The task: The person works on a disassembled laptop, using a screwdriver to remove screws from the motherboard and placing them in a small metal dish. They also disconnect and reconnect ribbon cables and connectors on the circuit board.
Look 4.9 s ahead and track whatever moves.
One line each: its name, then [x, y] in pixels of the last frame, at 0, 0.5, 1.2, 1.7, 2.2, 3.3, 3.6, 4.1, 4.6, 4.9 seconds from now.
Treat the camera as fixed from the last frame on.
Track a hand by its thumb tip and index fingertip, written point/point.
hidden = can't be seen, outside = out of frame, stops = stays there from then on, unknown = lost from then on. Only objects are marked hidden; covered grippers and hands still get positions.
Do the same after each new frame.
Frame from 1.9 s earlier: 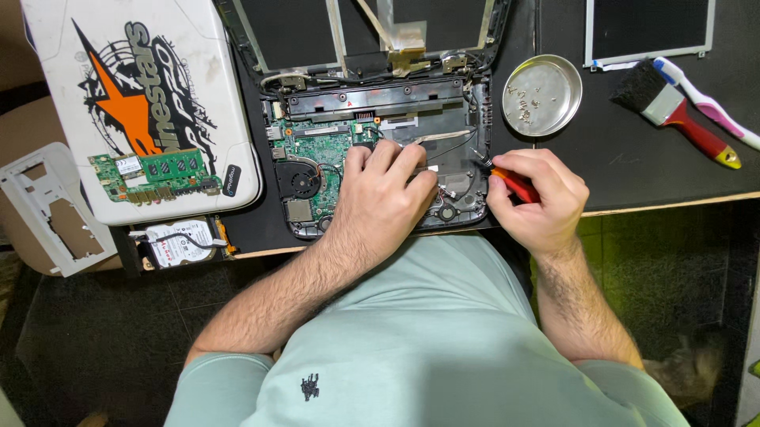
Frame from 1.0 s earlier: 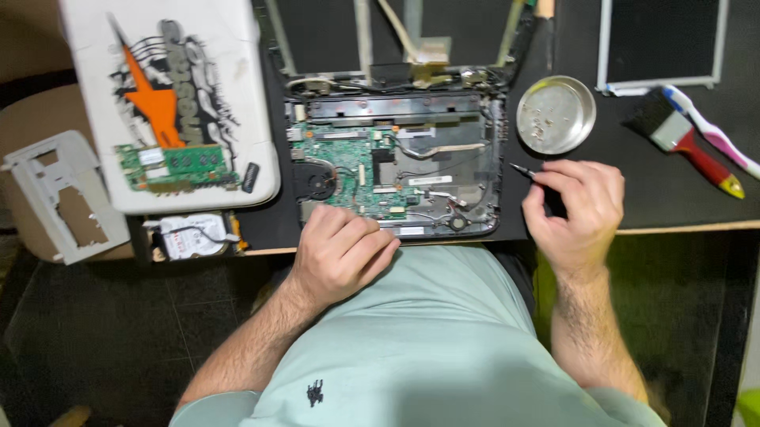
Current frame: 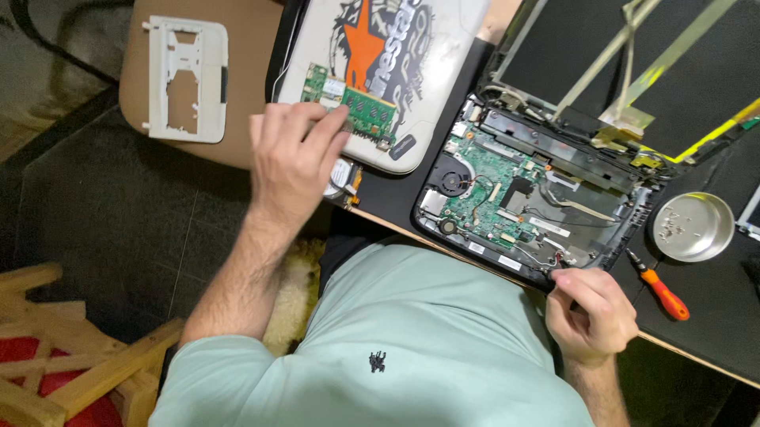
L-shaped green port circuit board: [348, 126] [354, 121] [389, 133] [583, 243] [650, 293] [633, 235] [635, 229] [622, 227] [619, 227] [616, 226]
left hand: [352, 130]/[344, 112] [357, 124]/[355, 114] [395, 152]/[398, 134] [577, 258]/[582, 239] [569, 282]/[574, 266] [621, 270]/[619, 272] [627, 270]/[621, 268] [604, 264]/[599, 262] [603, 261]/[606, 259] [600, 260]/[607, 255]
right hand: [571, 276]/[562, 278] [560, 269]/[551, 272] [566, 271]/[558, 276] [567, 258]/[598, 237] [679, 288]/[699, 266] [615, 273]/[623, 271] [610, 266]/[622, 260] [610, 264]/[606, 266] [610, 269]/[606, 272] [607, 269]/[603, 274]

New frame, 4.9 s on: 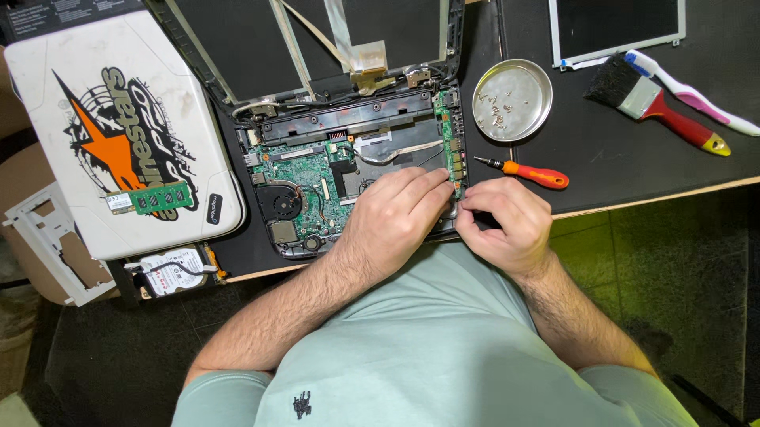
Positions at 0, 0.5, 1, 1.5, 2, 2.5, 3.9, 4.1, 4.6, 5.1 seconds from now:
left hand: [447, 193]/[450, 186] [435, 208]/[434, 161] [419, 212]/[421, 191] [431, 228]/[428, 211] [429, 233]/[431, 209] [432, 204]/[431, 191] [420, 226]/[416, 216] stops
right hand: [465, 194]/[461, 203] [449, 190]/[448, 190] [454, 191]/[454, 195] [453, 191]/[452, 195] [452, 191]/[451, 193] [463, 190]/[466, 197] [444, 188]/[441, 197] [443, 189]/[440, 197] [444, 187]/[438, 193] [433, 196]/[430, 195]

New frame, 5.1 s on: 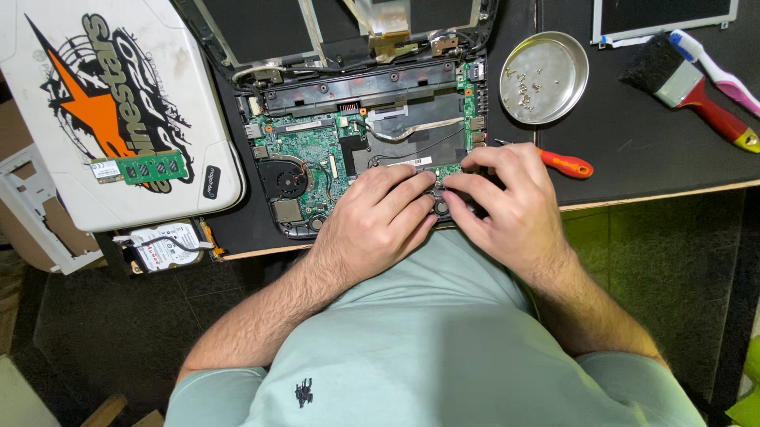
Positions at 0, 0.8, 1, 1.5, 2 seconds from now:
orange-handled screwdriver: [550, 159] [550, 159] [550, 159] [554, 167] [490, 199]
right hand: [451, 180]/[449, 179] [451, 179]/[448, 179] [457, 182]/[455, 178] [557, 166]/[557, 163] [480, 205]/[505, 193]

